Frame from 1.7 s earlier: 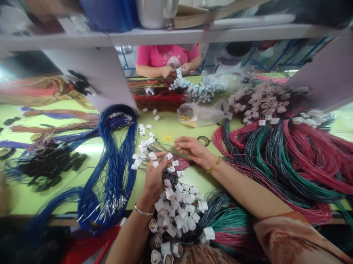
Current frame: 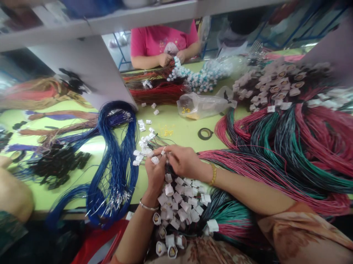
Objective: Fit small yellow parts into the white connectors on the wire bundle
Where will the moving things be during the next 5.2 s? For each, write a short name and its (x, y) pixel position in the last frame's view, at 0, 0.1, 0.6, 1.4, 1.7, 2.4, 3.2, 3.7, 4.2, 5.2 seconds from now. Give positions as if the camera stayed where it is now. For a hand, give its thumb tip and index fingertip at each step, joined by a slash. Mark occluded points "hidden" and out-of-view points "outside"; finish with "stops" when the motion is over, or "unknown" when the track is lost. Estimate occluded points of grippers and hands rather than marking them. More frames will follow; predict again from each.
small yellow insert: hidden hidden hidden hidden hidden hidden (173, 133) (177, 133) (174, 150) hidden
left hand: (167, 153)/(166, 154) (166, 151)/(164, 155) (160, 149)/(164, 147) (169, 154)/(166, 150) (171, 157)/(167, 153) (170, 155)/(168, 155) (178, 164)/(178, 165) (178, 160)/(176, 156) (172, 158)/(170, 153) (189, 170)/(190, 169)
right hand: (169, 155)/(160, 152) (175, 137)/(170, 137) (176, 126)/(175, 127) (178, 146)/(175, 146) (178, 149)/(173, 153) (173, 161)/(164, 153) (177, 133)/(175, 133) (177, 135)/(177, 134) (178, 150)/(176, 152) (173, 145)/(173, 146)

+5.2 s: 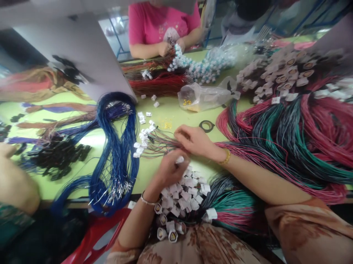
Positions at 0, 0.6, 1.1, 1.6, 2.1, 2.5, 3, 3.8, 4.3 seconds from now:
taped red, green and black wire bundle with white connectors: (144, 138) (144, 140) (145, 142) (145, 132) (157, 142) (151, 143) (145, 146) stops
small yellow insert: hidden hidden hidden hidden hidden hidden (171, 125) (169, 130) (168, 132)
left hand: (189, 161)/(190, 161) (197, 175)/(198, 169) (152, 160)/(149, 159) (163, 135)/(156, 134) (172, 149)/(162, 148) (164, 142)/(166, 146) (163, 143)/(159, 140) (163, 144)/(159, 140) (164, 144)/(162, 142)
right hand: (173, 137)/(173, 138) (157, 151)/(164, 133) (162, 147)/(164, 143) (161, 156)/(161, 151) (183, 114)/(180, 113) (181, 110)/(178, 109) (173, 128)/(173, 126) (170, 133)/(171, 130) (168, 134)/(167, 132)

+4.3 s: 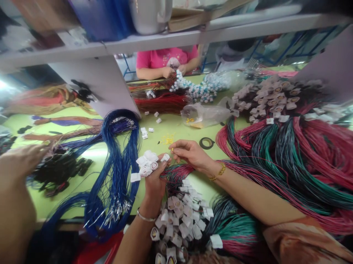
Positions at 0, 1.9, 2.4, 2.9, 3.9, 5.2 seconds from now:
taped red, green and black wire bundle with white connectors: (148, 164) (151, 163) (157, 165) (152, 166) (148, 165) (157, 167)
small yellow insert: hidden hidden (171, 144) (167, 153) (167, 155) hidden
left hand: (167, 161)/(165, 159) (162, 158)/(165, 158) (167, 166)/(169, 160) (166, 161)/(165, 161) (168, 161)/(166, 158) (171, 163)/(167, 166)
right hand: (171, 152)/(170, 149) (178, 124)/(176, 126) (171, 144)/(171, 142) (169, 155)/(168, 153) (172, 155)/(171, 158) (180, 154)/(178, 158)

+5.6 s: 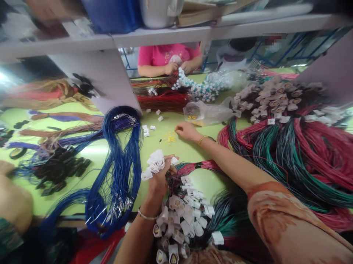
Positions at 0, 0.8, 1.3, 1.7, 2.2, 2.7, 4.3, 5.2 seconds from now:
small yellow insert: hidden (174, 132) (176, 140) (181, 148) (180, 148) (177, 155) hidden hidden
small yellow insert: hidden hidden hidden hidden hidden hidden (172, 137) (175, 156)
left hand: (172, 157)/(174, 159) (174, 160)/(173, 157) (171, 159)/(169, 155) (172, 159)/(170, 156) (171, 160)/(169, 155) (174, 162)/(172, 156) (159, 161)/(166, 158) unknown
right hand: (178, 131)/(176, 133) (178, 133)/(175, 132) (176, 140)/(177, 138) (182, 150)/(182, 147) (181, 149)/(177, 146) (182, 155)/(179, 158) (176, 137)/(173, 137) (180, 155)/(177, 157)

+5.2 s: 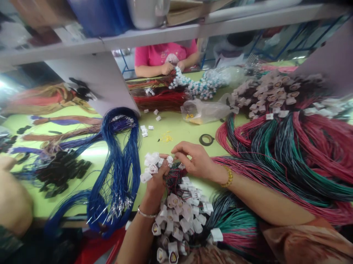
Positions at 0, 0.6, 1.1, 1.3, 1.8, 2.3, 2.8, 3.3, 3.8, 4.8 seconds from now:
right hand: (176, 153)/(173, 156) (173, 158)/(171, 159) (173, 159)/(172, 160) (173, 159)/(170, 160) (175, 159)/(169, 159) (173, 156)/(173, 159) (174, 153)/(171, 157) (172, 160)/(164, 161) (168, 159)/(163, 159) (176, 139)/(178, 136)

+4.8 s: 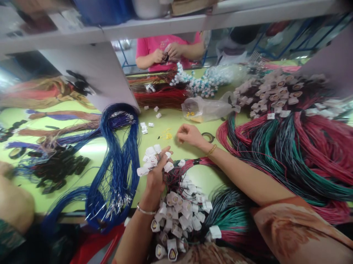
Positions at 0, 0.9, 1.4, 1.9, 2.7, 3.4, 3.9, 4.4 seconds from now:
small yellow insert: (178, 140) (171, 152) (171, 151) hidden hidden hidden hidden hidden
small yellow insert: hidden hidden hidden hidden (173, 138) (172, 150) (173, 151) hidden
left hand: (168, 154)/(168, 150) (173, 158)/(169, 157) (171, 156)/(171, 155) (163, 154)/(164, 160) (164, 151)/(169, 155) stops
right hand: (176, 136)/(178, 134) (175, 152)/(173, 155) (174, 157)/(171, 152) (171, 160)/(175, 163) (174, 140)/(174, 139) (175, 152)/(175, 151) (176, 154)/(177, 153) (170, 165)/(161, 158)

